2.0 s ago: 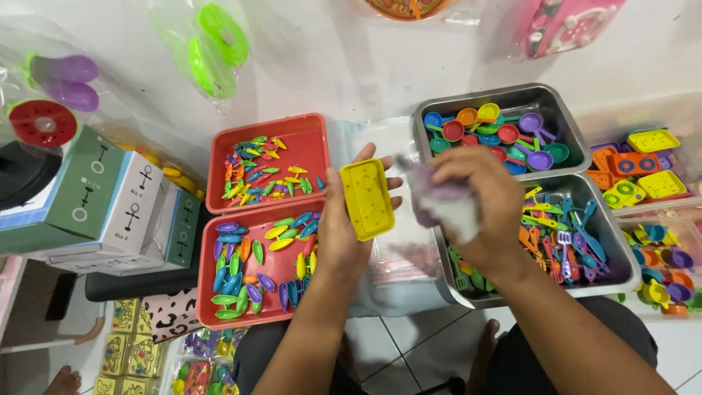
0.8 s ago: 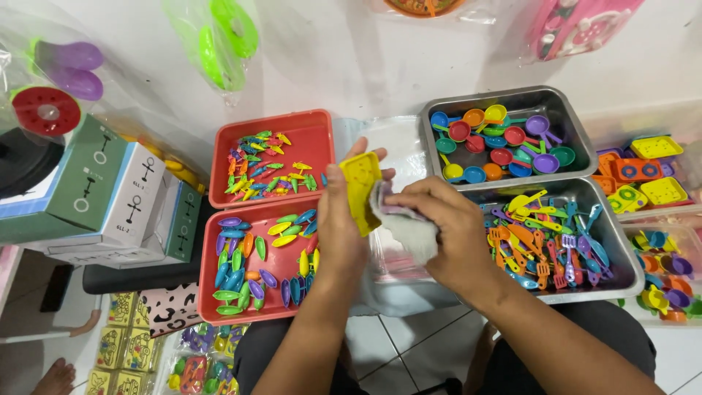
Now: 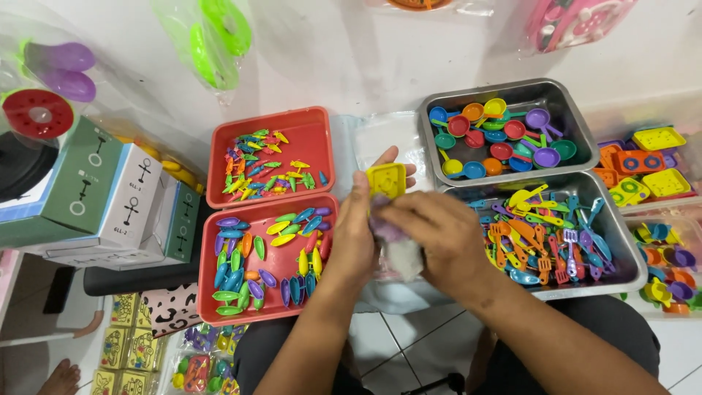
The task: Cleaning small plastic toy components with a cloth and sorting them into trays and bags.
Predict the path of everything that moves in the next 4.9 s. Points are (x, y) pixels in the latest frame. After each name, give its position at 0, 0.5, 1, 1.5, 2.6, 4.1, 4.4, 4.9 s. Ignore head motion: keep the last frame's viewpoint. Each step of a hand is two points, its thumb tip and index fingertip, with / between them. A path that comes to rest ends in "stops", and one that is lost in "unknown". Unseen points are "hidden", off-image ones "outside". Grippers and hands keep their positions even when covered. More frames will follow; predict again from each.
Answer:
yellow toy stove: (386, 187) (388, 182) (400, 175) (376, 201) (380, 202) (372, 181) (383, 178) (392, 180)
purple and gray cloth: (396, 238) (394, 237) (412, 218) (405, 208) (405, 200) (394, 222) (399, 223) (401, 229)
left hand: (352, 175)/(392, 152) (358, 175)/(393, 149) (378, 176)/(409, 155) (360, 166)/(395, 150) (356, 179)/(390, 155) (348, 181)/(377, 143) (354, 185)/(390, 152) (362, 179)/(398, 150)
right hand: (386, 226)/(383, 214) (379, 223)/(378, 210) (399, 211)/(394, 191) (394, 208)/(389, 185) (403, 189)/(395, 176) (387, 213)/(380, 197) (385, 213)/(381, 192) (390, 215)/(391, 208)

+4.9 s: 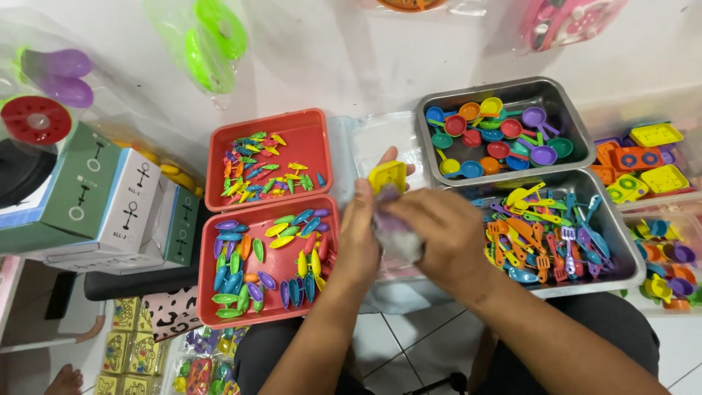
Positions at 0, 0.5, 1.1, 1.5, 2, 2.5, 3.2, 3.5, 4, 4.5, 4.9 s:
yellow toy stove: (387, 180) (398, 178) (360, 189) (353, 184) (358, 187) (360, 181) (358, 189) (371, 192) (354, 188) (359, 186) (371, 183)
purple and gray cloth: (397, 228) (404, 229) (398, 224) (379, 240) (385, 245) (385, 230) (392, 211) (398, 208) (384, 239) stops
left hand: (357, 179)/(393, 150) (369, 177)/(403, 150) (322, 173)/(366, 139) (310, 179)/(350, 136) (315, 182)/(358, 139) (328, 190)/(362, 141) (323, 178)/(365, 140) (343, 178)/(384, 144) (309, 175)/(358, 139) (318, 181)/(359, 139) (338, 178)/(379, 145)
right hand: (385, 215)/(387, 208) (386, 215)/(387, 202) (389, 215)/(382, 203) (371, 230)/(363, 221) (371, 249)/(364, 236) (384, 228)/(364, 210) (390, 206)/(383, 188) (396, 203)/(389, 186) (374, 239)/(362, 223) (373, 233)/(365, 211) (375, 237)/(374, 216)

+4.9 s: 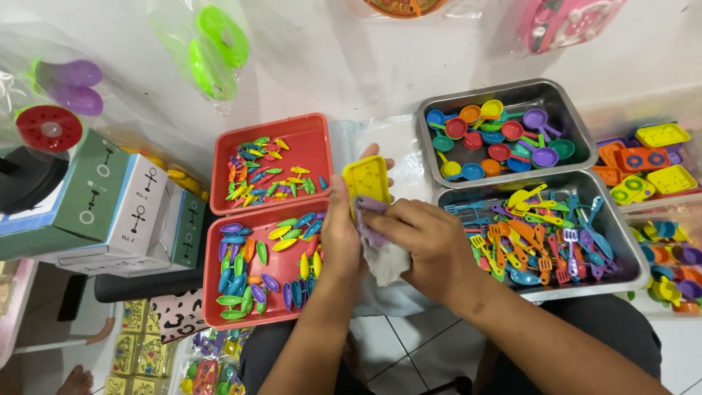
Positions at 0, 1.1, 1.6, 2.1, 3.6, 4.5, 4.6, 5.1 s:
yellow toy stove: (366, 185) (361, 193) (375, 199) (356, 172) (363, 163) (354, 179) stops
purple and gray cloth: (380, 241) (420, 208) (427, 204) (406, 193) (354, 216) (378, 206) (373, 212) (367, 233)
left hand: (333, 181)/(375, 148) (323, 172)/(363, 145) (369, 187)/(367, 158) (366, 181)/(343, 139) (372, 183)/(364, 144) (330, 185)/(350, 143) (326, 184)/(346, 143) (320, 183)/(349, 140)
right hand: (369, 238)/(368, 217) (407, 189)/(398, 180) (385, 215)/(402, 190) (393, 197)/(401, 181) (341, 259)/(342, 194) (367, 215)/(369, 177) (362, 220)/(364, 183) (350, 246)/(356, 218)

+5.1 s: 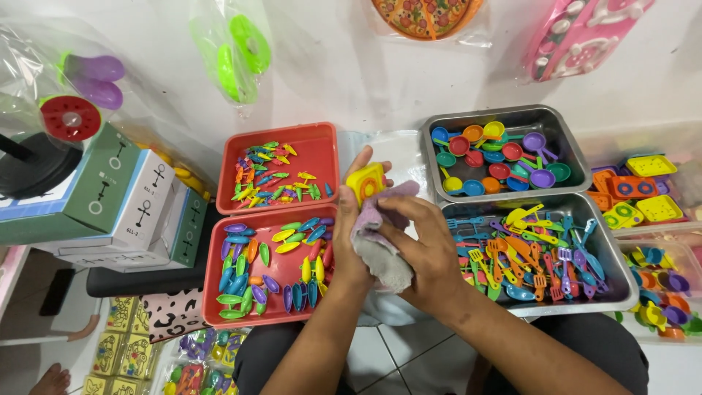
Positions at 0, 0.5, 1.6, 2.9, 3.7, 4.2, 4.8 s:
yellow toy stove: (367, 184) (337, 192) hidden (373, 180) (366, 200) (363, 211) (352, 200)
purple and gray cloth: (381, 239) (375, 237) (394, 214) (388, 218) (403, 213) (388, 216) (392, 217)
left hand: (339, 189)/(366, 150) (291, 191)/(321, 145) (393, 232)/(399, 217) (353, 186)/(386, 158) (382, 192)/(406, 247) (340, 180)/(361, 161) (366, 207)/(411, 210)
right hand: (365, 250)/(371, 224) (361, 259)/(364, 223) (379, 230)/(381, 183) (377, 234)/(375, 186) (390, 219)/(389, 180) (379, 229)/(383, 182) (387, 221)/(382, 183)

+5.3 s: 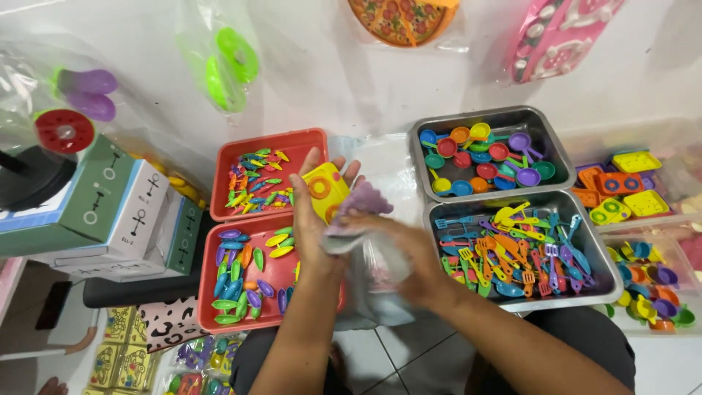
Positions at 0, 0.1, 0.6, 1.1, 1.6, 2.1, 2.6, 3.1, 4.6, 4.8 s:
yellow toy stove: (327, 192) (327, 197) (318, 173) (362, 188) (391, 175) (386, 175) (393, 190) (379, 205) (358, 195) (361, 188)
purple and gray cloth: (363, 225) (399, 203) (364, 215) (389, 228) (411, 223) (396, 220) (409, 223) (414, 212) (389, 246) (386, 247)
left hand: (286, 178)/(314, 153) (277, 178)/(312, 151) (320, 185)/(322, 155) (345, 198)/(365, 159) (371, 185)/(392, 148) (366, 184)/(394, 154) (380, 205)/(396, 172) (355, 197)/(375, 160) (331, 186)/(364, 157) (338, 193)/(366, 157)
right hand: (366, 289)/(345, 228) (416, 200)/(415, 186) (347, 234)/(345, 224) (378, 260)/(373, 219) (397, 245)/(395, 213) (386, 238)/(384, 212) (391, 230)/(398, 204) (398, 222)/(408, 193) (384, 260)/(370, 231) (374, 250)/(371, 222)

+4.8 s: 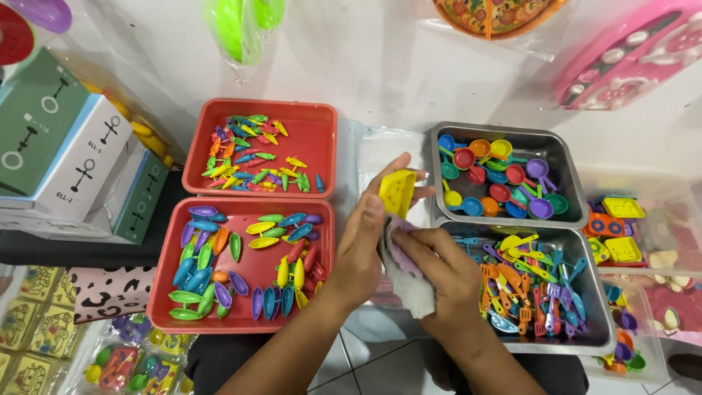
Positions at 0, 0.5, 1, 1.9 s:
yellow toy stove: (397, 196) (406, 210) (399, 215) (431, 235)
purple and gray cloth: (407, 267) (433, 249) (438, 257) (444, 268)
left hand: (375, 200)/(407, 158) (390, 207)/(416, 169) (382, 203)/(402, 168) (434, 251)/(441, 246)
right hand: (391, 268)/(393, 234) (418, 270)/(428, 233) (437, 289)/(423, 248) (456, 255)/(452, 235)

